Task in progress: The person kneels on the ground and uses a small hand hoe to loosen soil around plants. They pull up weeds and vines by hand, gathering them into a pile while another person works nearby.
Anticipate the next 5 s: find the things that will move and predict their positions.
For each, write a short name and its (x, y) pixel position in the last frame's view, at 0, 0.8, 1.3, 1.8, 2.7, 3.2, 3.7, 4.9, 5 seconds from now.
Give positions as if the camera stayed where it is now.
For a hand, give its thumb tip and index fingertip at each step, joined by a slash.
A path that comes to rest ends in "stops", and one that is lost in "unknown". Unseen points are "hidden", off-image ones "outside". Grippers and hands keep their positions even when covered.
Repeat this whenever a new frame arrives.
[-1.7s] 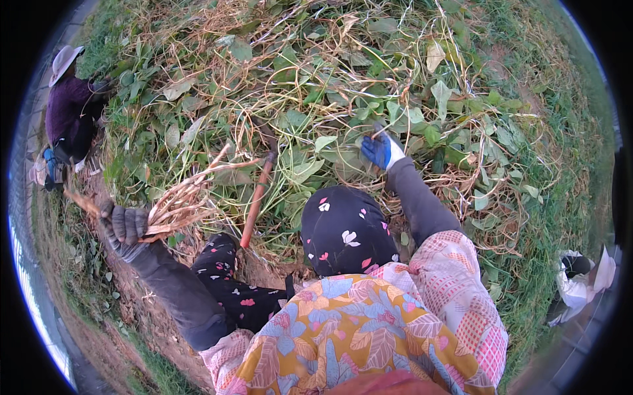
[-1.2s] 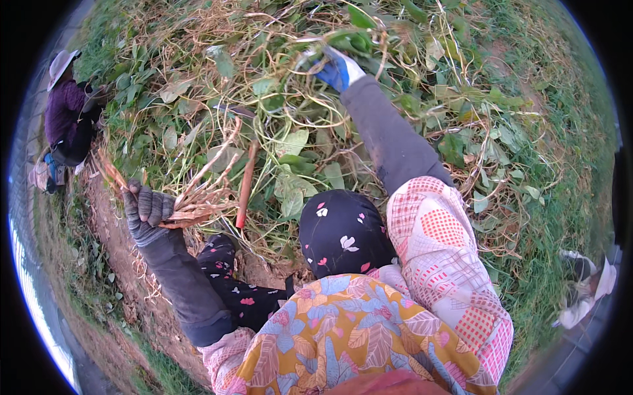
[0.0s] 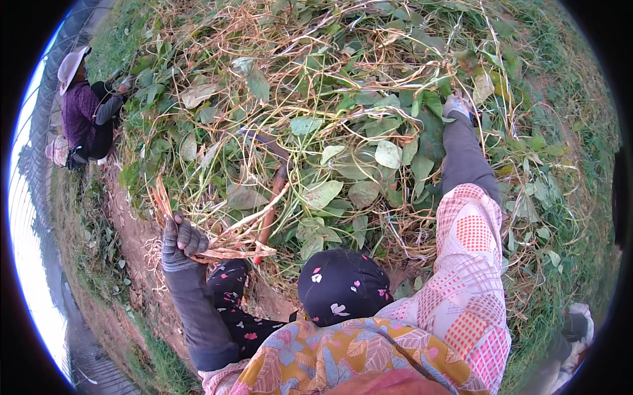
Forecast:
bundle of dried bean pods: (203, 242) (285, 221) (362, 205) (379, 199) (243, 218) (249, 210) (247, 213) (244, 238) (243, 240)
tangle of leafy bean vines: (361, 128) (361, 128) (361, 128) (361, 128) (360, 135) (348, 131) stops
left hand: (168, 220)/(178, 217) (295, 244)/(298, 243) (369, 213)/(370, 214) (372, 225)/(370, 217) (254, 214)/(254, 215) (249, 215)/(252, 220) (253, 217)/(256, 222) (258, 244)/(259, 237) (255, 245)/(258, 239)
right hand: (449, 101)/(454, 97) (398, 246)/(404, 241) (343, 254)/(346, 244) (413, 170)/(414, 172) (404, 165)/(406, 152) (443, 73)/(445, 67) (439, 125)/(441, 121) (428, 207)/(418, 200) (386, 231)/(377, 221)

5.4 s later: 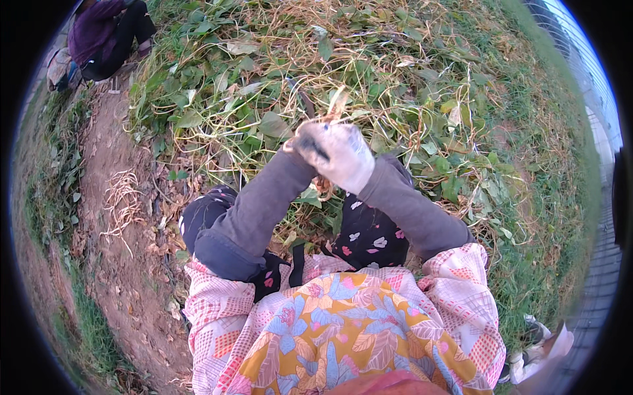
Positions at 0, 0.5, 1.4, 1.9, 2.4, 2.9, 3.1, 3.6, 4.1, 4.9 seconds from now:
bundle of dried bean pods: (331, 118) (326, 145) (253, 138) (273, 131) (298, 128) (273, 116) (270, 110) (262, 109) (204, 237) (287, 372)
left hand: (335, 116)/(340, 117) (338, 144)/(343, 145) (251, 116)/(255, 118) (276, 120)/(284, 126) (304, 117)/(308, 121) (270, 100)/(277, 101) (269, 97)/(279, 93) (275, 139)/(272, 115) (155, 260)/(161, 242) (279, 388)/(281, 387)
right hand: (309, 143)/(309, 135) (332, 190)/(329, 176) (422, 121)/(422, 119) (414, 113)/(417, 109) (431, 65)/(419, 64) (289, 135)/(291, 112) (276, 134)/(274, 110) (267, 92)/(260, 92) (196, 149)/(187, 160) (243, 172)/(246, 173)

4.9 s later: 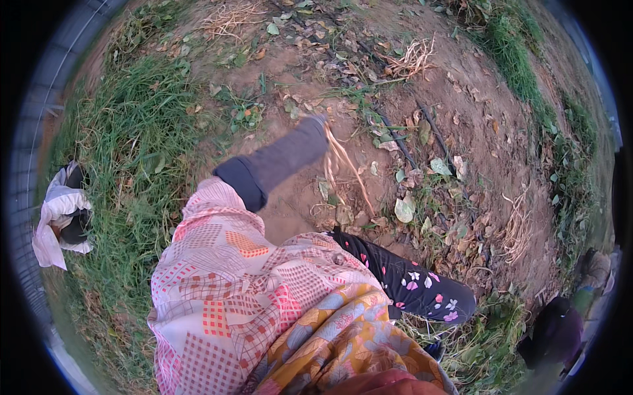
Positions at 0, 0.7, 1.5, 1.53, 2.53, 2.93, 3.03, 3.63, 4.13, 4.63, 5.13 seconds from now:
wooden-handled sickle: hidden hidden (402, 337) (401, 336) (413, 357) (415, 357) (418, 359) (415, 360) (402, 354) (389, 379) (399, 370)
tangle of leafy bean vines: (475, 351) (475, 351) (475, 351) (475, 351) (359, 382) (345, 380) (344, 381) (338, 385) (329, 369) (318, 373) (342, 381)
left hand: (337, 130)/(333, 128) (397, 168)/(395, 169) (418, 348)/(422, 345) (415, 342)/(421, 338) (432, 361)/(434, 359) (429, 359)/(430, 351) (430, 359)/(429, 348) (412, 346)/(416, 341) (395, 336)/(404, 331) (385, 357)/(387, 351) (405, 338)/(414, 346)
right hand: (438, 336)/(434, 330) (446, 329)/(443, 323) (350, 370)/(350, 365) (350, 364)/(350, 359) (341, 394)/(345, 391) (323, 358)/(321, 351) (314, 334)/(313, 331) outside outside (301, 349)/(302, 343) outside

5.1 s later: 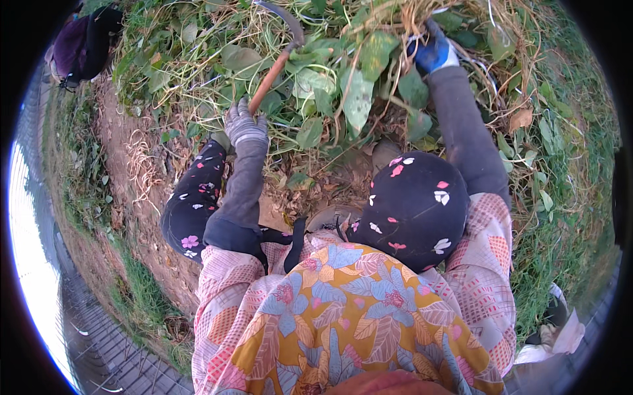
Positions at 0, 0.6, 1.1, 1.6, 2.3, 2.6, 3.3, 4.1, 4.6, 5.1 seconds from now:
wooden-handled sickle: (272, 74) (223, 49) stops
tangle of leafy bean vines: (391, 54) (371, 36) (343, 2) (382, 29) (380, 23) (361, 22) (357, 26) (353, 32) (367, 37) (367, 37)
small handful of brown bean pods: hidden hidden hidden hidden hidden (367, 85) (378, 88) (397, 149) (374, 115) (334, 122)
left hand: (263, 116)/(247, 99) (282, 10)/outside (285, 24)/(287, 10) (294, 49)/(292, 31) (348, 92)/(346, 84) (304, 9)/outside (291, 10)/(288, 1) (271, 51)/(267, 45) (374, 124)/(369, 117) (364, 137)/(356, 135)
right hand: (429, 22)/(418, 19) outside (450, 4)/(442, 2) (449, 75)/(442, 69) (460, 11)/(448, 16) (422, 70)/(419, 71) (396, 70)/(392, 74) (415, 120)/(409, 123) (382, 100)/(374, 102) (375, 91)/(368, 96)

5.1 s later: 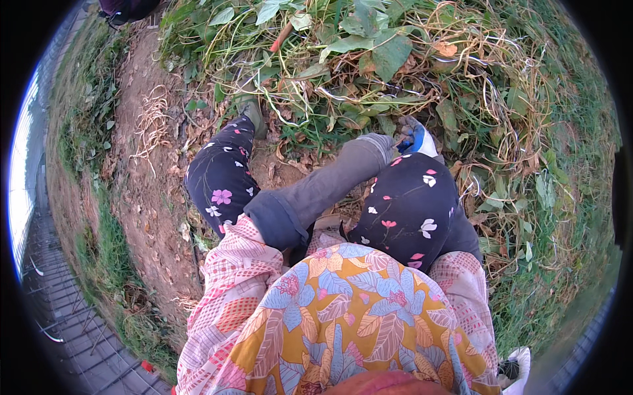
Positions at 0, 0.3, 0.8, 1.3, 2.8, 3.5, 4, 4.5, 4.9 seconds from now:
tangle of leafy bean vines: (410, 64) (410, 64) (439, 94) (434, 101) (434, 101) (434, 101) (434, 101) (424, 81) (421, 95)
small handful of brown bean pods: (373, 133) (349, 129) (313, 98) (327, 111) (349, 121) (417, 150) (410, 126) (339, 88) (354, 113)
left hand: (395, 154)/(387, 150) (349, 133)/(346, 130) (317, 101)/(318, 101) (332, 106)/(332, 109) (344, 124)/(344, 124) (421, 140)/(420, 147) (411, 132)/(405, 125) (360, 88)/(357, 96) (371, 109)/(372, 117)
right hand: (410, 119)/(403, 121) (418, 133)/(411, 133) (553, 178)/(548, 179) (429, 208)/(445, 198) (434, 151)/(435, 154) (419, 175)/(413, 176) (422, 122)/(421, 109) (447, 104)/(448, 99) (412, 124)/(409, 126)

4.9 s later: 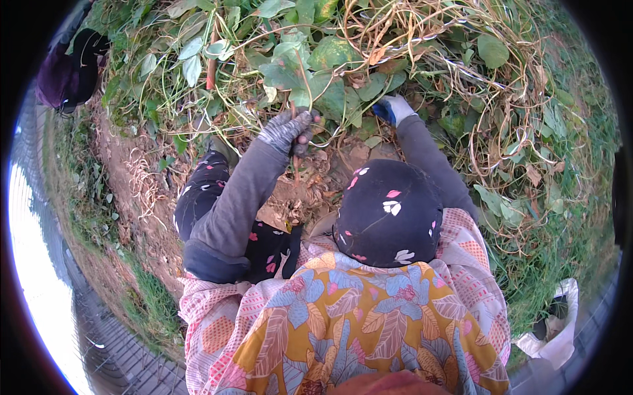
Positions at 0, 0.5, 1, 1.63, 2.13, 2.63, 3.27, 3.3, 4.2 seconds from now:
tangle of leafy bean vines: (371, 59) (371, 59) (371, 59) (372, 55) (349, 12) (372, 43) (368, 40) stops
small handful of brown bean pods: (295, 123) (347, 123) (361, 126) (289, 120) (297, 124) (299, 117) (301, 132) (301, 132) (321, 126)
left hand: (308, 114)/(315, 120) (363, 130)/(357, 137) (369, 134)/(359, 140) (302, 119)/(304, 125) (311, 123)/(314, 134) (316, 114)/(319, 124) (316, 129)/(319, 133) (316, 130)/(319, 134) (336, 133)/(333, 137)
right hand: (378, 93)/(376, 96) (417, 146)/(407, 145) (392, 113)/(384, 116) (403, 96)/(403, 95) (408, 5)/(409, 7) (421, 49)/(428, 44) (429, 88)/(442, 67) (429, 88)/(442, 68) (426, 81)/(437, 71)

